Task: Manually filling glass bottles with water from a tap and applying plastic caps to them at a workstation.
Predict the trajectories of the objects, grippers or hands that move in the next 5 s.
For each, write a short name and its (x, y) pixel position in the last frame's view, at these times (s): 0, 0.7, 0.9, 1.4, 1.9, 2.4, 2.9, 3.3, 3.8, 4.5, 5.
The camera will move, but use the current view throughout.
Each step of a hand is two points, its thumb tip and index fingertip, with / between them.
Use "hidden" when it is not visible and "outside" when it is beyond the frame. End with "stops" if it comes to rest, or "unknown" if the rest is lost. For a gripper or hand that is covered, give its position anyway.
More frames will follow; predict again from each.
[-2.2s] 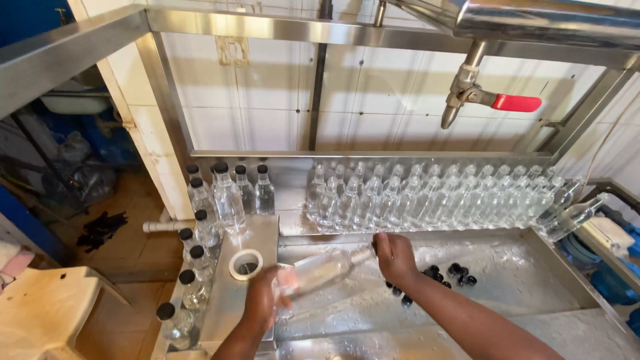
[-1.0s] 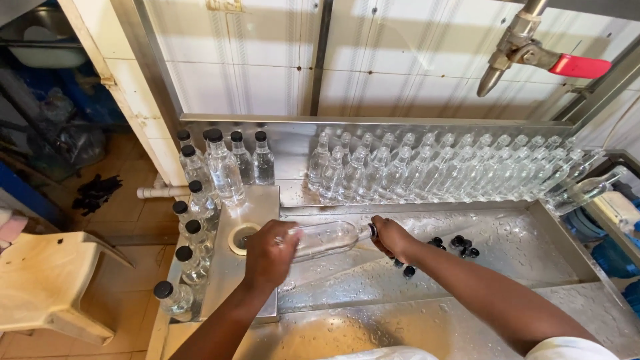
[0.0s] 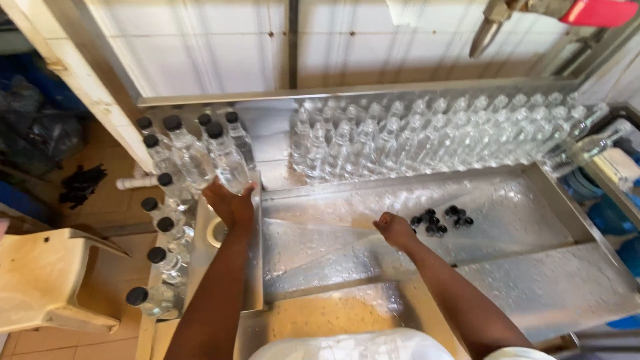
clear glass bottle: (229, 165) (200, 162) stops
clear glass bottle: hidden (305, 161) (305, 161) (303, 168) (316, 229) (311, 242) (310, 242) (294, 232) (173, 189) (169, 190) (162, 185)
clear glass bottle: (301, 140) (301, 140) (301, 140) (301, 140) (301, 140) (301, 140) (301, 140) (301, 140) (301, 140) (301, 140) (282, 146)
black bottle cap: (214, 130) (180, 123) stops
black bottle cap: hidden hidden hidden hidden hidden hidden (378, 235) (352, 218) (135, 161) (139, 155) (131, 149)
left hand: (253, 187)/(215, 178) (253, 197)/(218, 193) (265, 207)/(243, 201) (259, 221)/(255, 221) (279, 217)/(286, 215) (278, 231)/(282, 235) (279, 224)/(279, 226) (283, 248)/(271, 219) (216, 199)/(171, 198) (226, 216)/(176, 217) (224, 220)/(192, 216)
right hand: (373, 222)/(381, 230) (360, 207)/(361, 211) (312, 148)/(312, 138) (301, 157)/(305, 153) (362, 195)/(353, 201) (370, 218)/(357, 211) (380, 206)/(379, 226) (349, 181)/(357, 212) (378, 225)/(379, 224) (305, 178)/(314, 174) (283, 128)/(286, 116)

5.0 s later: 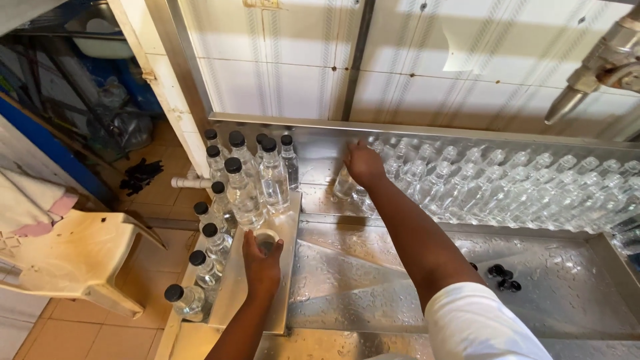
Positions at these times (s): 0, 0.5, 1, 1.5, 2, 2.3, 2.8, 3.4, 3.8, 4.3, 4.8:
clear glass bottle: (346, 178) (349, 254) (368, 280) (353, 283) (349, 277) (326, 247) (288, 210) (272, 196) (287, 208) stops
clear glass bottle: hidden hidden hidden hidden hidden hidden hidden (377, 191) (377, 191) (375, 192) (376, 221)
black bottle cap: hidden (435, 237) hidden hidden hidden hidden (281, 175) (267, 164) (284, 175) stops
left hand: (279, 240)/(250, 230) (301, 232)/(307, 234) (319, 258)/(331, 256) (314, 254)/(310, 265) (311, 249)/(311, 248) (312, 255)/(300, 231) (295, 228)/(279, 219) (276, 229)/(250, 219) (307, 240)/(290, 226) (294, 258)/(284, 243) (315, 254)/(313, 253)
right hand: (345, 159)/(349, 148) (399, 209)/(394, 211) (413, 227)/(400, 237) (406, 237)/(399, 248) (409, 234)/(414, 258) (382, 198)/(376, 210) (292, 178)/(303, 175) (380, 259)/(380, 249) (406, 253)/(407, 254) (376, 157)/(379, 160) (386, 197)/(392, 198)

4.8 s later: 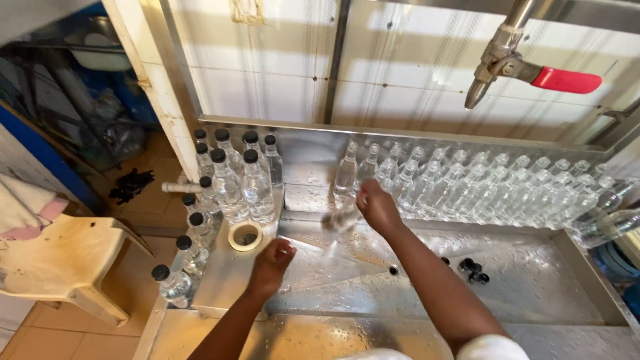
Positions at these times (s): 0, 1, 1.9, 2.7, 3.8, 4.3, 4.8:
clear glass bottle: (346, 215) (331, 267) (320, 254) (312, 275) (198, 241) (205, 241) (208, 235)
black bottle cap: hidden hidden (382, 251) (358, 273) (178, 207) (185, 206) (189, 201)
left hand: (291, 248)/(290, 248) (294, 262)/(300, 266) (282, 245)/(287, 248) (291, 274)/(289, 257) (226, 264)/(178, 252) (229, 263)/(179, 255) (260, 272)/(243, 258)
right hand: (358, 195)/(363, 196) (392, 237)/(373, 237) (380, 232)/(364, 233) (357, 257)/(359, 271) (419, 277)/(422, 266) (392, 223)/(398, 222) (364, 145)/(372, 131)

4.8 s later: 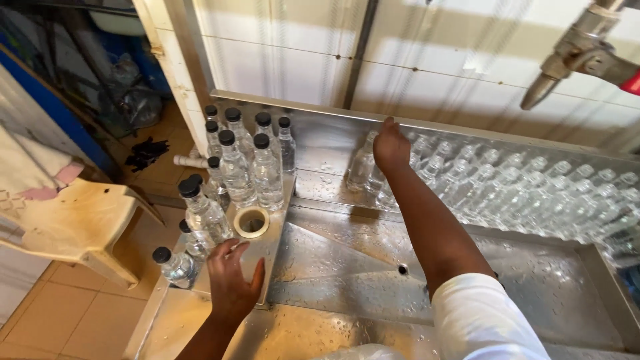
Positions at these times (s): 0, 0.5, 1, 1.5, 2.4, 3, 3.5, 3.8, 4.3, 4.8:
clear glass bottle: (361, 165) (358, 169) (323, 246) (316, 269) (309, 280) (295, 266) (256, 250) (254, 236) (240, 235) (251, 229)
black bottle cap: hidden hidden (393, 226) (385, 269) (367, 261) (355, 255) (230, 236) (248, 203) (231, 199) (240, 196)
left hand: (263, 261)/(246, 244) (263, 266)/(258, 252) (270, 239)/(282, 245) (273, 260)/(285, 256) (269, 255)/(279, 261) (257, 255)/(269, 249) (283, 265)/(261, 241) (270, 261)/(242, 244) (258, 266)/(237, 255) (319, 267)/(308, 247)
right hand: (382, 136)/(393, 121) (362, 142)/(363, 140) (380, 211)/(376, 207) (380, 234)/(359, 245) (373, 260)/(368, 255) (372, 226)/(376, 254) (253, 217)/(287, 232) (296, 230)/(313, 240) (431, 291)/(426, 275) (412, 182)/(419, 194)

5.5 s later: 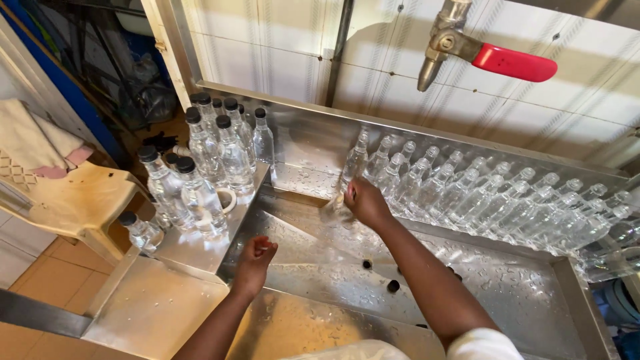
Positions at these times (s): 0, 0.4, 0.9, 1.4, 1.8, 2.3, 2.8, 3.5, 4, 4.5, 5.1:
clear glass bottle: (338, 206) (301, 256) (280, 257) (281, 255) (286, 262) (285, 259) (241, 250) (188, 260) (173, 227) (152, 221) (152, 221)
black bottle cap: hidden hidden (317, 245) (338, 241) (324, 242) (310, 244) (296, 246) (210, 214) (158, 194) (126, 185) (126, 185)
left hand: (272, 244)/(269, 240) (261, 239)/(266, 240) (227, 276)/(256, 249) (251, 266)/(255, 243) (258, 237)/(267, 241) (249, 238)/(258, 240) (209, 236)/(216, 242) (203, 285)/(195, 260) (206, 255)/(166, 233) (200, 258)/(164, 252) (266, 261)/(254, 247)
right hand: (348, 193)/(354, 199) (355, 243)/(341, 233) (349, 225)/(332, 218) (352, 216)/(335, 224) (355, 243)/(332, 232) (355, 237)/(345, 241) (323, 226)/(322, 250) (250, 213)/(269, 243) (349, 230)/(353, 242) (395, 290)/(390, 274) (381, 159)/(386, 153)

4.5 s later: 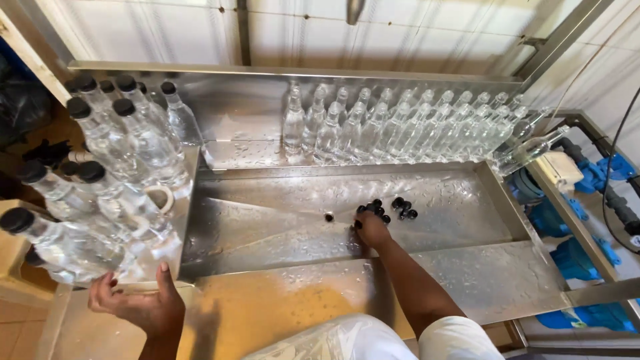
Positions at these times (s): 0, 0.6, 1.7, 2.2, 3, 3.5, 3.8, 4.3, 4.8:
clear glass bottle: (328, 137) (320, 141) (282, 227) (256, 237) (236, 255) (247, 265) (173, 237) (137, 247) (117, 251)
black bottle cap: hidden hidden (318, 209) (304, 222) (293, 231) (284, 237) (158, 201) (96, 220) (65, 228)
left hand: (160, 266)/(112, 275) (235, 246)/(217, 235) (257, 234)/(253, 226) (210, 246)/(220, 235) (187, 251)/(208, 250) (225, 318)/(229, 287) (194, 258)/(151, 249) (179, 254)/(120, 267) (187, 266)/(143, 277)
right hand: (361, 230)/(354, 218) (319, 110)/(323, 104) (313, 193)/(303, 200) (299, 192)/(291, 208) (294, 228)/(295, 220) (278, 220)/(292, 235) (172, 215)/(214, 223) (369, 202)/(361, 197) (342, 182)/(344, 180)

